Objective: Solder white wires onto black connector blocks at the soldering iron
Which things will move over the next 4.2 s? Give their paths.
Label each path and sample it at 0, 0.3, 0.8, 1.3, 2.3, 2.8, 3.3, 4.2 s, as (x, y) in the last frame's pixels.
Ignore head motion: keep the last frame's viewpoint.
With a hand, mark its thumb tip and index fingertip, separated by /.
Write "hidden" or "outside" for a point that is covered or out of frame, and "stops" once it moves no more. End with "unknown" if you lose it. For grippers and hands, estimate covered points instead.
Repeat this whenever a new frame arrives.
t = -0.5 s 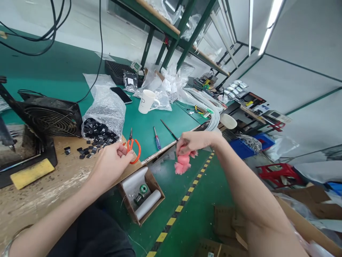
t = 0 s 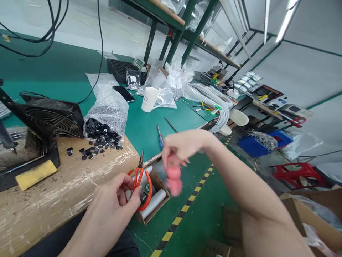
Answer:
orange-handled scissors: (140, 178) (141, 159) (146, 134) (146, 132) (148, 132) (148, 131) (156, 132) (156, 132)
pink cloth: (174, 180) (182, 138) (161, 140) (173, 134) (195, 124) (194, 119) (194, 114) (171, 120)
thin dark metal file: (172, 126) (172, 126) (150, 121) (143, 123) stops
yellow sponge: (36, 175) (36, 175) (36, 175) (36, 175) (36, 175) (36, 175) (36, 175) (48, 176)
left hand: (142, 187)/(135, 195) (146, 166)/(138, 173) (149, 137)/(145, 142) (150, 133)/(146, 140) (149, 136)/(147, 139) (154, 136)/(149, 135) (160, 144)/(161, 138) outside
right hand: (164, 157)/(163, 160) (177, 128)/(182, 134) (151, 129)/(153, 125) unknown

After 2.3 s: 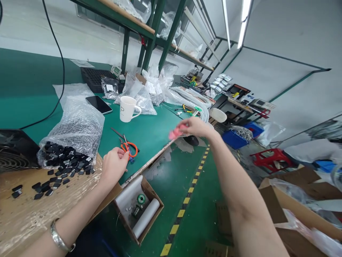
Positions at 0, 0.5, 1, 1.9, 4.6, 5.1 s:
orange-handled scissors: (128, 147) (129, 145) (137, 146) stops
pink cloth: (176, 133) (175, 128) (175, 123) (153, 131) stops
yellow sponge: outside outside outside outside (122, 160) (122, 160)
left hand: (128, 152)/(126, 157) (134, 152)/(130, 151) (140, 162)/(140, 155) unknown

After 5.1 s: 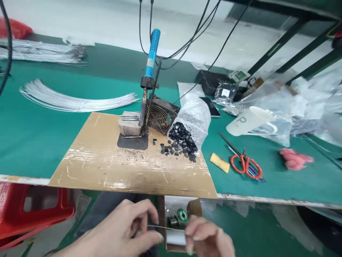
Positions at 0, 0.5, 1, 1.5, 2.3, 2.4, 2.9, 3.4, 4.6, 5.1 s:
strand of solder wire: (171, 228) (160, 233) (155, 200) (163, 147) (148, 135) (146, 134) (148, 131) (145, 130) (149, 128) (145, 129)
small solder wire coil: hidden hidden hidden (92, 144) (94, 118) (95, 119) (95, 118) (97, 118) (100, 121) (100, 122)
left hand: (157, 235)/(155, 228) (121, 224)/(117, 248) (135, 200)/(133, 216) (99, 129)/(101, 133) (102, 110)/(101, 109) (103, 109)/(102, 109) (103, 108)/(102, 110) (106, 108)/(104, 111) (109, 112)/(106, 115) (109, 112)/(107, 115)

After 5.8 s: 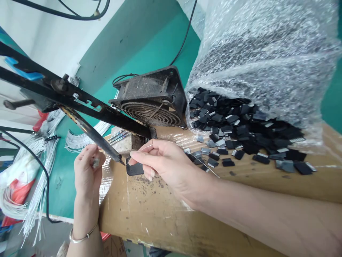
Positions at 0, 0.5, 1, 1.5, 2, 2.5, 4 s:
left hand: (99, 146)/(100, 150) (98, 145)/(99, 151) (98, 146)/(97, 155) (98, 145)/(99, 151) (99, 145)/(99, 151) (99, 145)/(99, 152) (99, 145)/(97, 156)

